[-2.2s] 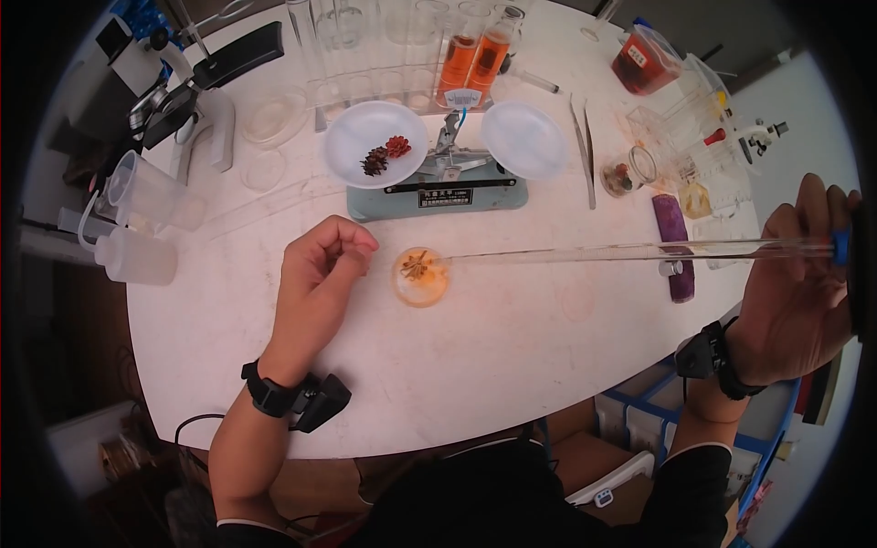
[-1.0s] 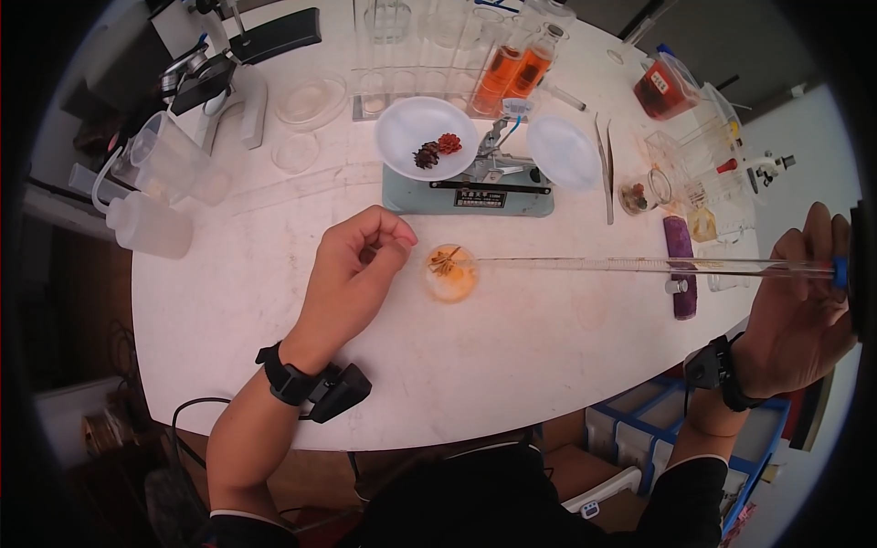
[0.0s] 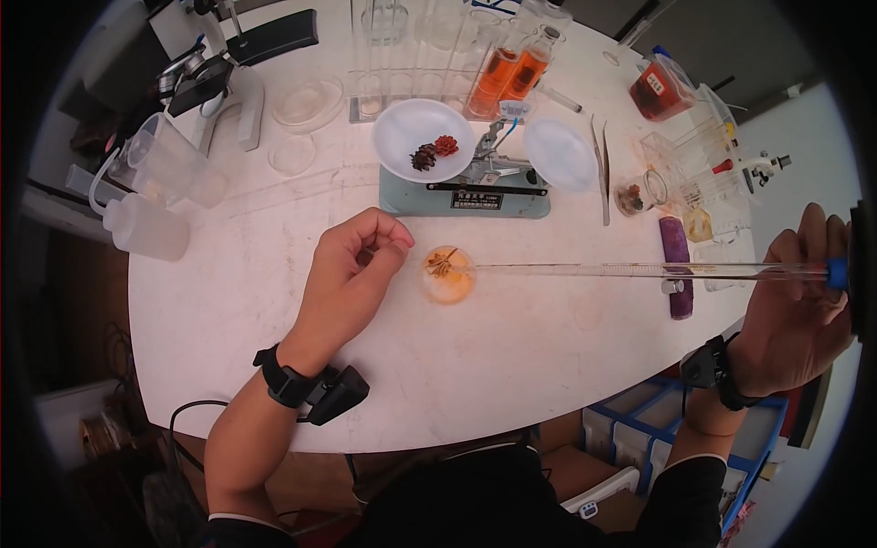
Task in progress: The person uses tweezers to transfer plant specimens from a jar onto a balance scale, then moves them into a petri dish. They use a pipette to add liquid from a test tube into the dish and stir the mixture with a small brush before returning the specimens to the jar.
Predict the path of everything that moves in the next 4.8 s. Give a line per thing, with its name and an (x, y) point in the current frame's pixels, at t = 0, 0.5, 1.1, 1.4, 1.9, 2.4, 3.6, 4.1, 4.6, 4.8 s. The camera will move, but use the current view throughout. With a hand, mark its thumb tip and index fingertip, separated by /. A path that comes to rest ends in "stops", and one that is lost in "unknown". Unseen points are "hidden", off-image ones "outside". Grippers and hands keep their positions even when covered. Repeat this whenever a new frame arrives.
long glass pipette with blue bulb: (678, 271) (679, 270) (661, 270) (654, 265) (647, 261) (643, 259) (639, 272) (653, 289) (655, 280) (656, 281)

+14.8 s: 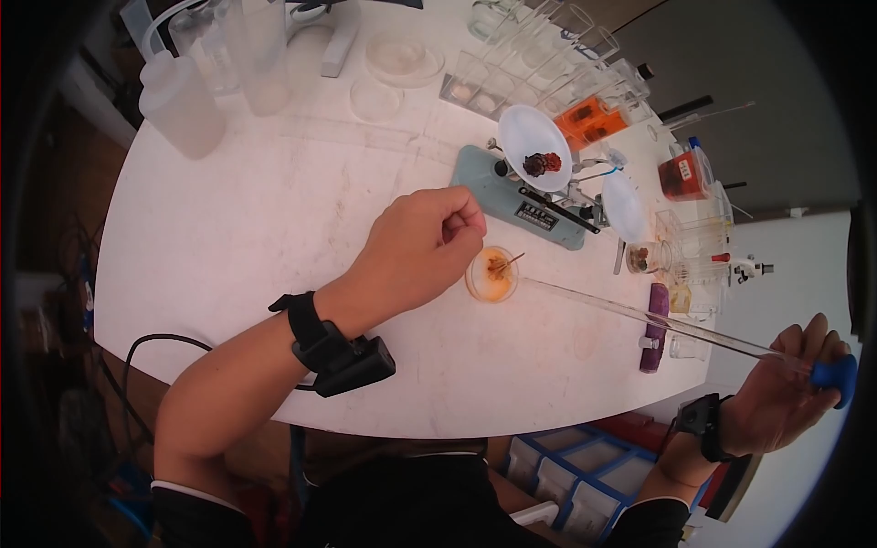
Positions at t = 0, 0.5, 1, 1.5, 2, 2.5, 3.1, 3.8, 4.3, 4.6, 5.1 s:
long glass pipette with blue bulb: (678, 326) (677, 331) (726, 349) (763, 338) (825, 193) hidden (812, 95) (782, 90) (760, 79) (747, 79) (735, 80)

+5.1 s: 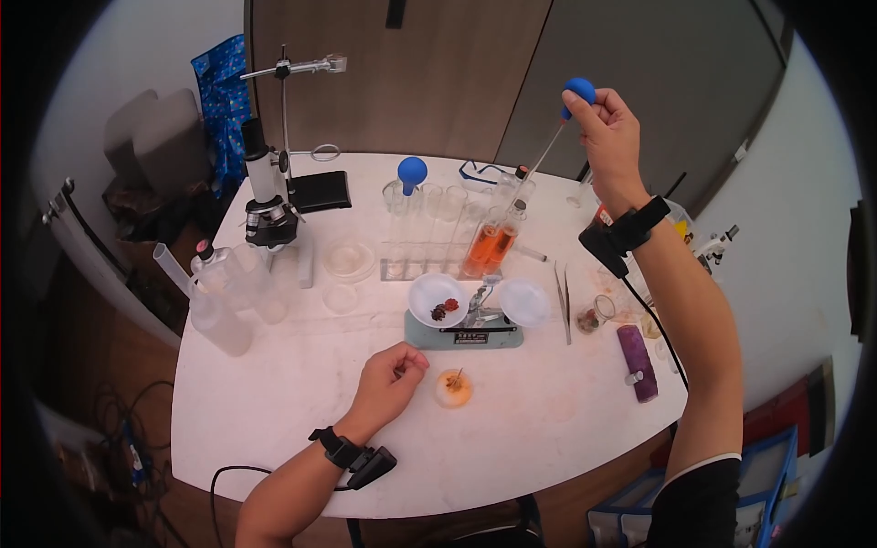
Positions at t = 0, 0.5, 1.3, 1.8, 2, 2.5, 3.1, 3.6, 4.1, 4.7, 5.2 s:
long glass pipette with blue bulb: (541, 159) (535, 167) (531, 171) (531, 172) (535, 169) (534, 170) (529, 173) (529, 171) (530, 169) (521, 194) (521, 194)
right hand: (569, 95)/(574, 97) (561, 103)/(567, 108) (557, 112)/(562, 116) (557, 112)/(562, 116) (564, 107)/(569, 111) (561, 107)/(568, 111) (552, 111)/(560, 114) (544, 113)/(553, 115) (539, 122)/(552, 124) (645, 151)/(624, 147) (600, 341)/(573, 344)

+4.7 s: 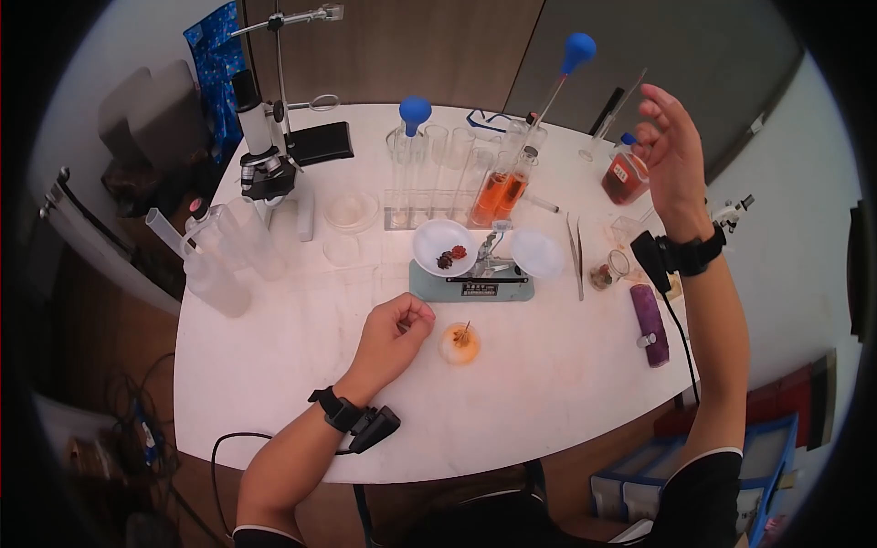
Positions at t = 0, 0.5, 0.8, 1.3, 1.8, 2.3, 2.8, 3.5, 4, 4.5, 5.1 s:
small dried plant sprig with stem: (463, 336) (463, 336) (463, 336) (463, 332) (462, 330) (457, 328) (456, 332) (457, 334) (458, 336) (459, 338) (458, 305)
left hand: (428, 320)/(430, 324) (454, 332)/(450, 330) (475, 334)/(475, 323) (474, 328)/(474, 321) (467, 325)/(471, 322) (463, 325)/(463, 322) (465, 327)/(460, 327) (466, 328)/(463, 330) (466, 330)/(464, 331) (466, 330)/(465, 331) (470, 301)/(458, 306)
right hand: (667, 95)/(644, 92) (616, 297)/(588, 298) (601, 299)/(576, 303) (600, 295)/(576, 300) (605, 291)/(576, 300) stops

